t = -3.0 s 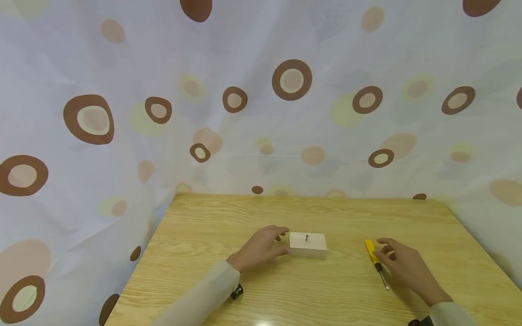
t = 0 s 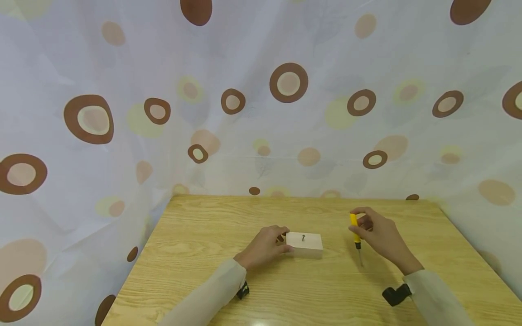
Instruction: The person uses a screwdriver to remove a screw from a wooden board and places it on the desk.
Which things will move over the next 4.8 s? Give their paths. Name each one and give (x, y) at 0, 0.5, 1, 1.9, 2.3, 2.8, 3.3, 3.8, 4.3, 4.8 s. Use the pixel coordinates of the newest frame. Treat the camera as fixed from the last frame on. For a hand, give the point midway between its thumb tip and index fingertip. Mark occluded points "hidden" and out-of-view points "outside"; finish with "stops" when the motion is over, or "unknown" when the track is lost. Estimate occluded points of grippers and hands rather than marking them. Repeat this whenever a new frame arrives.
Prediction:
yellow-handled screwdriver: (356, 237) (349, 233) (339, 226) (321, 218) (314, 215) (310, 215) (308, 217) stops
right hand: (353, 218) (346, 212) (338, 207) (323, 200) (318, 198) (314, 198) (312, 199) (309, 202) (308, 204) (310, 207)

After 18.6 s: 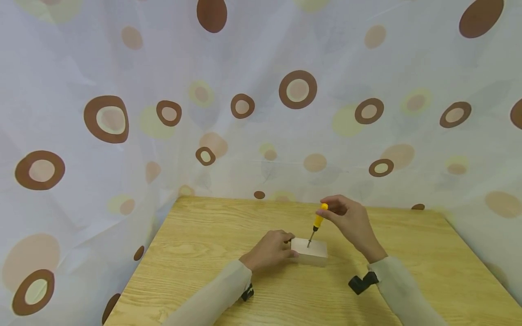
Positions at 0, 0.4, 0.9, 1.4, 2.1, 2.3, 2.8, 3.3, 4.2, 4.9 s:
yellow-handled screwdriver: (317, 223) (318, 222) (318, 222) (319, 222) (321, 219) (324, 219) (334, 225) (343, 231) (356, 246) (365, 252)
right hand: (322, 205) (321, 204) (320, 205) (320, 204) (328, 202) (331, 201) (338, 204) (344, 210) (356, 222) (363, 227)

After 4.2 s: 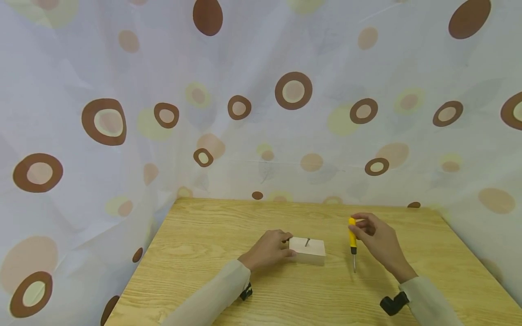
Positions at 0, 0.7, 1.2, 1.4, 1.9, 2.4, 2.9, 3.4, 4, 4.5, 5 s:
yellow-handled screwdriver: (353, 244) (362, 249) (364, 255) (364, 256) (366, 259) (366, 261) (367, 262) (367, 262) (368, 263) stops
left hand: (300, 241) (300, 242) (300, 241) (300, 241) (300, 241) (301, 238) (313, 233) (317, 236) (317, 237) stops
right hand: (352, 221) (359, 225) (360, 229) (359, 231) (360, 234) (360, 237) (361, 238) (361, 238) (363, 239) stops

